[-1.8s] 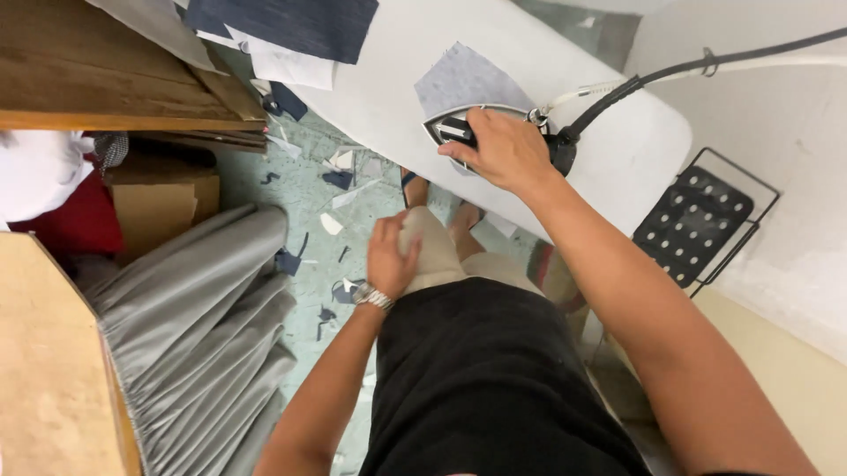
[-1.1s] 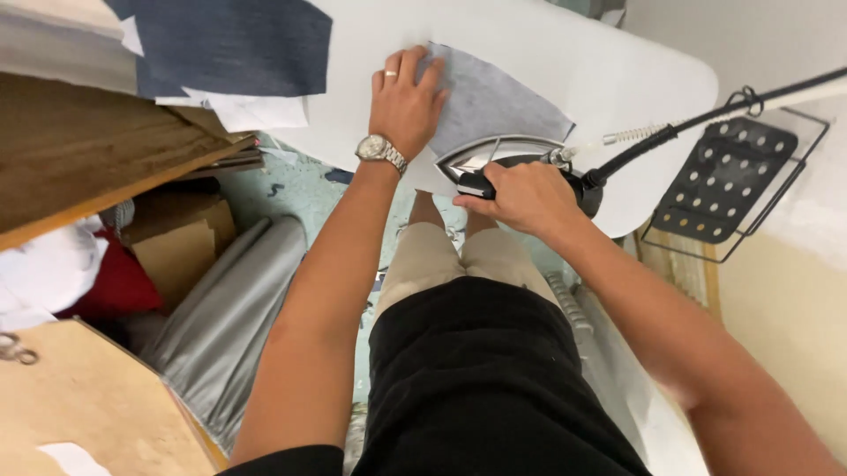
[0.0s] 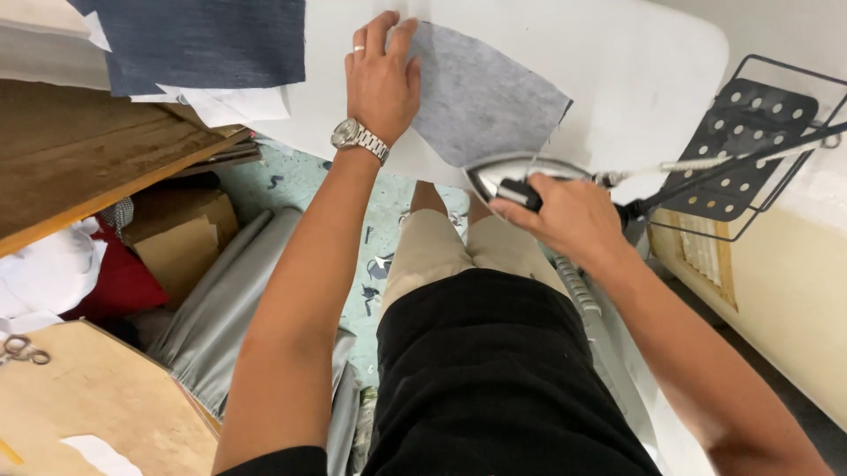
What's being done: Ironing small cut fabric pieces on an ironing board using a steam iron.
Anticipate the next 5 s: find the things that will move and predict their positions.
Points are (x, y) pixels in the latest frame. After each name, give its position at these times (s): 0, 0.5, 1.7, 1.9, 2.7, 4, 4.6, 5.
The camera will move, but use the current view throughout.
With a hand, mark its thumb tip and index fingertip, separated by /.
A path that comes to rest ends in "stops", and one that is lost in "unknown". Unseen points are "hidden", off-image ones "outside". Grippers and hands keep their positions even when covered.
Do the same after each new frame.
black and silver steam iron: (545, 189) (491, 121) (517, 139) (517, 139) (504, 142) (502, 89) (556, 123) (580, 146)
left hand: (412, 60)/(412, 22) (474, 156)/(463, 132) (486, 191)/(464, 161) (419, 217)/(400, 199) (426, 56)/outside (407, 93)/(419, 49) (470, 119)/(477, 69) (486, 129)/(494, 79)
right hand: (492, 204)/(536, 204) (489, 99)/(512, 77) (660, 270)/(673, 257) (599, 244)/(611, 226) (443, 173)/(493, 158) (463, 57)/(503, 77) (517, 92)/(543, 118) (562, 118)/(579, 147)

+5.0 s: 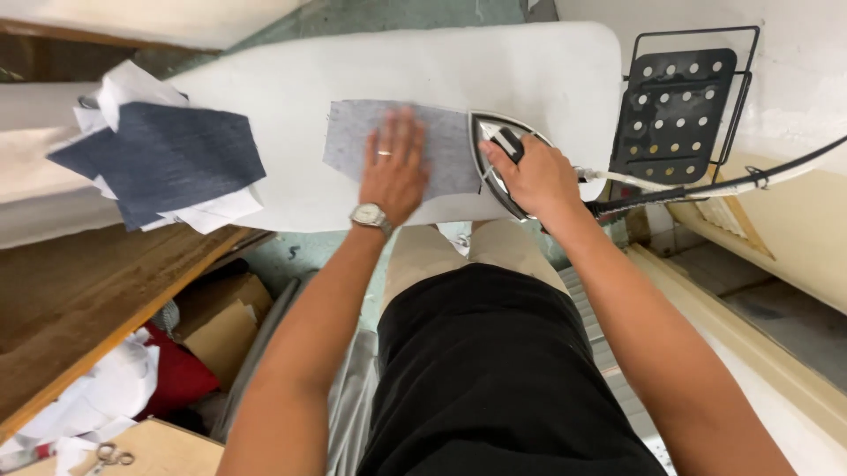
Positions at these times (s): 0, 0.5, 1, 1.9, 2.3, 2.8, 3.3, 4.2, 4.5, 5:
black and silver steam iron: (513, 161) (649, 181) (676, 129) stops
denim piece with fused grey backing: (404, 148) (404, 148) (404, 148) (399, 182) (368, 176) (356, 194) (224, 366) (228, 442) (365, 277) (440, 164)
left hand: (431, 168)/(424, 125) (478, 182)/(476, 137) (395, 153)/(360, 124) (377, 193)/(368, 182) (313, 172)/(302, 175) (311, 217)/(303, 214) (121, 406)/(116, 406) outside (263, 267)/(258, 263) (422, 198)/(393, 163)
right hand: (479, 146)/(513, 162) (669, 125)/(660, 172) (714, 74)/(724, 90) (495, 231)/(510, 218) (449, 210)/(440, 178) (405, 184)/(387, 139) (335, 252)/(339, 243) (334, 332)/(333, 319) (449, 225)/(457, 219) (516, 190)/(503, 160)

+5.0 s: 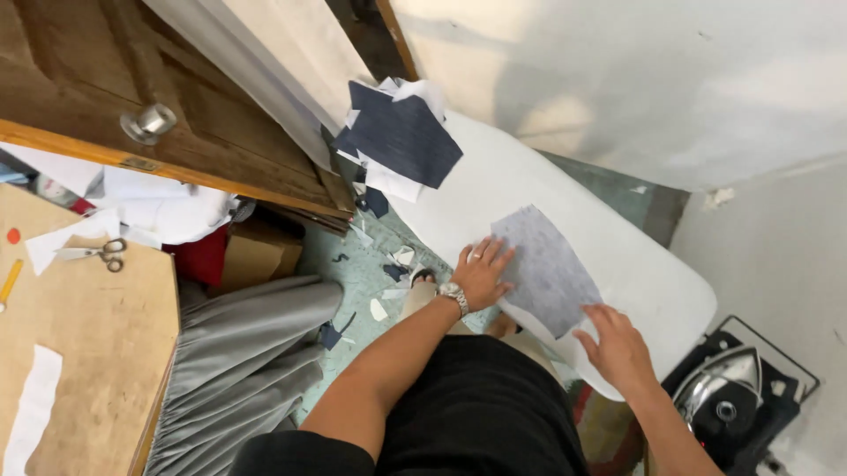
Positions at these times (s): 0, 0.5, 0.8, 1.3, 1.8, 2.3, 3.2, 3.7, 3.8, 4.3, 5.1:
denim piece with fused grey backing: (545, 270) (580, 264) stops
dark blue denim piece: (400, 135) (400, 135) (386, 120) (369, 65) (464, 132) (531, 118) (531, 118) (531, 118) (531, 118) (531, 118) (535, 152)
white interfacing sheet: (393, 182) (393, 182) (393, 182) (393, 182) (527, 228) (562, 268) (593, 261) (489, 204) (490, 200) (500, 187) (553, 257)
left hand: (508, 282)/(512, 246) (441, 195)/(437, 170) (419, 156)/(417, 154) (357, 103)/(352, 106) (469, 234)/(476, 224) (465, 181)/(462, 160) (577, 198)/(569, 190) (452, 162)/(450, 158) (454, 159)/(450, 157) (470, 189)/(474, 191) (472, 178)/(478, 174)
right hand: (577, 332)/(583, 306) (539, 288)/(556, 276) (503, 264)/(521, 255) (430, 195)/(442, 195) (549, 263)/(559, 263) (586, 309)/(591, 311) (610, 324)/(611, 333) (527, 244)/(531, 249) (532, 239)/(539, 246) (462, 222)/(497, 212) (575, 314)/(580, 325)

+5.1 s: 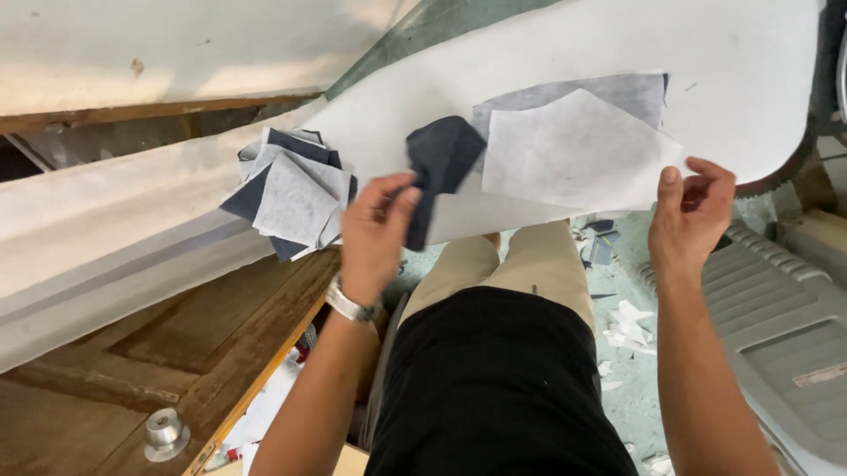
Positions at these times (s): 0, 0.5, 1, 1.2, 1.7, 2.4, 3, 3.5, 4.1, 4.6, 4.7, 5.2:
denim piece with fused grey backing: (609, 95) (609, 95) (609, 95) (609, 95) (609, 95) (609, 95) (683, 115) (698, 116) (698, 116) (677, 117) (683, 119) (677, 115)
dark blue denim piece: (442, 161) (640, 186) (595, 151) (597, 153) (393, 172) (529, 109) (606, 148) (599, 163) (589, 159) (582, 157) stops
white interfacing sheet: (577, 152) (566, 111) (566, 111) (705, 160) (297, 209) (539, 159) (520, 151) (515, 151) (499, 153) (503, 151) stops
left hand: (416, 193)/(415, 177) (523, 174)/(512, 145) (510, 150)/(491, 130) (512, 150)/(500, 142) (331, 219)/(301, 179) (486, 171)/(463, 149) (453, 162)/(434, 148) (440, 156)/(426, 142) (422, 152)/(410, 141) (454, 151)/(433, 121) (457, 150)/(439, 117) (473, 145)/(454, 117)
right hand: (661, 167)/(675, 166) (667, 204)/(691, 162) (643, 183)/(683, 169) (648, 179)/(686, 172) (687, 156)/(692, 161) (666, 134)/(688, 130) (737, 137)/(785, 103) (652, 148)/(656, 139) (708, 148)/(744, 132) (765, 101)/(787, 79) (771, 107)/(794, 102) (784, 94)/(783, 85)

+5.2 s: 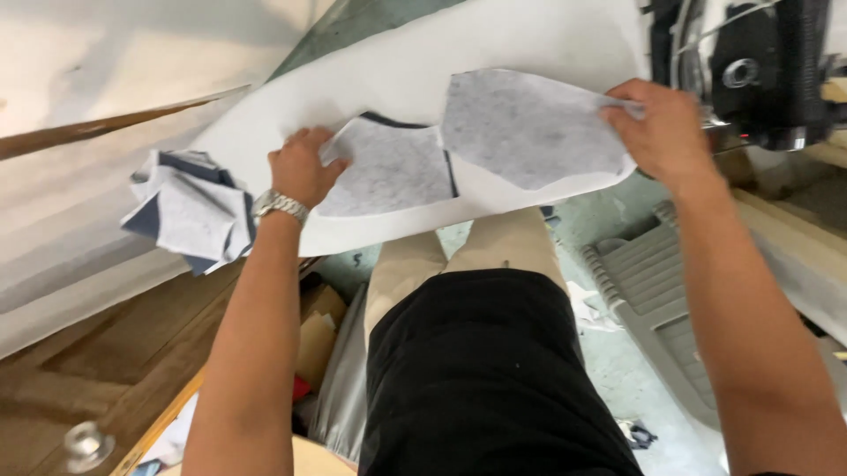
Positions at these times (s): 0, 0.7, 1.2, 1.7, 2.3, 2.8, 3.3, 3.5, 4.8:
denim piece with fused grey backing: (532, 128) (537, 131) (541, 136) (541, 136) (597, 117) (383, 123) hidden hidden hidden
dark blue denim piece: (450, 172) (450, 172) (392, 124) (451, 107) (526, 85) (388, 122) (424, 156) (420, 154) (420, 145)
white interfacing sheet: (386, 168) (400, 174) (374, 174) (417, 177) (536, 145) (440, 156) (573, 307) (537, 302) (487, 213)
left hand: (351, 160)/(331, 134) (359, 149)/(349, 143) (330, 182)/(315, 148) (334, 176)/(326, 163) (460, 108)/(450, 99) (343, 149)/(326, 140) (344, 160)/(342, 154) (354, 157)/(335, 149) (361, 144)/(352, 129)
right hand: (608, 111)/(611, 102) (556, 207)/(556, 175) (430, 178)/(446, 178) (486, 202)/(502, 199) (572, 187)/(585, 193) (506, 164)/(517, 172) (610, 271)/(598, 271) (548, 241)/(544, 243) (475, 150)/(494, 131)

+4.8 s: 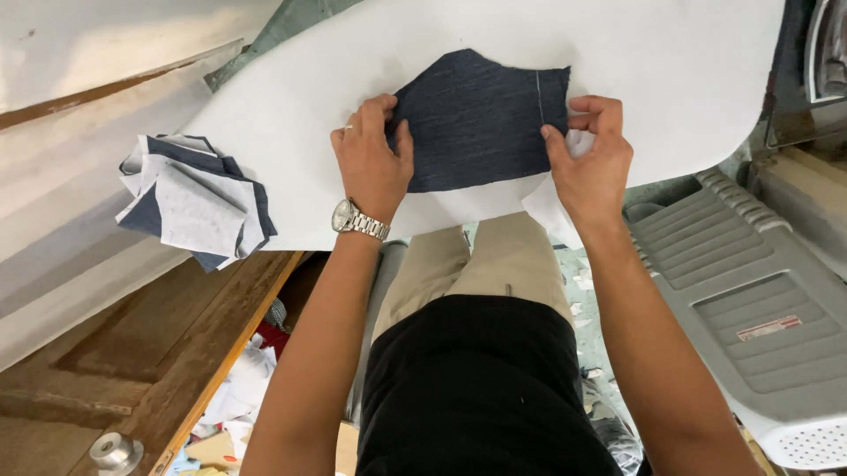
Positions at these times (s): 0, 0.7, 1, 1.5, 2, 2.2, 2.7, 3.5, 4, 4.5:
dark blue denim piece: (476, 124) (470, 125) (466, 126) (461, 124) (459, 127) (459, 127) (457, 130) (459, 128) (446, 142) (446, 142)
white interfacing sheet: (556, 205) (579, 215) (583, 215) (565, 215) (572, 216) (580, 216) (581, 216) (596, 219) (596, 264) (551, 271)
left hand: (403, 123)/(394, 106) (394, 157)/(359, 126) (376, 154)/(353, 127) (383, 155)/(355, 126) (385, 156)/(356, 128) (379, 157)/(356, 128) (365, 147)/(344, 126) (401, 174)/(372, 136) (490, 257)/(462, 163) (497, 314)/(515, 227)
right hand: (546, 129)/(576, 107) (574, 137)/(597, 117) (570, 149)/(588, 128) (540, 149)/(551, 104) (555, 139)/(562, 91) (546, 145)/(549, 96) (542, 145)/(545, 93) (553, 150)/(552, 97) (607, 199)/(620, 152) (673, 248)/(701, 222)

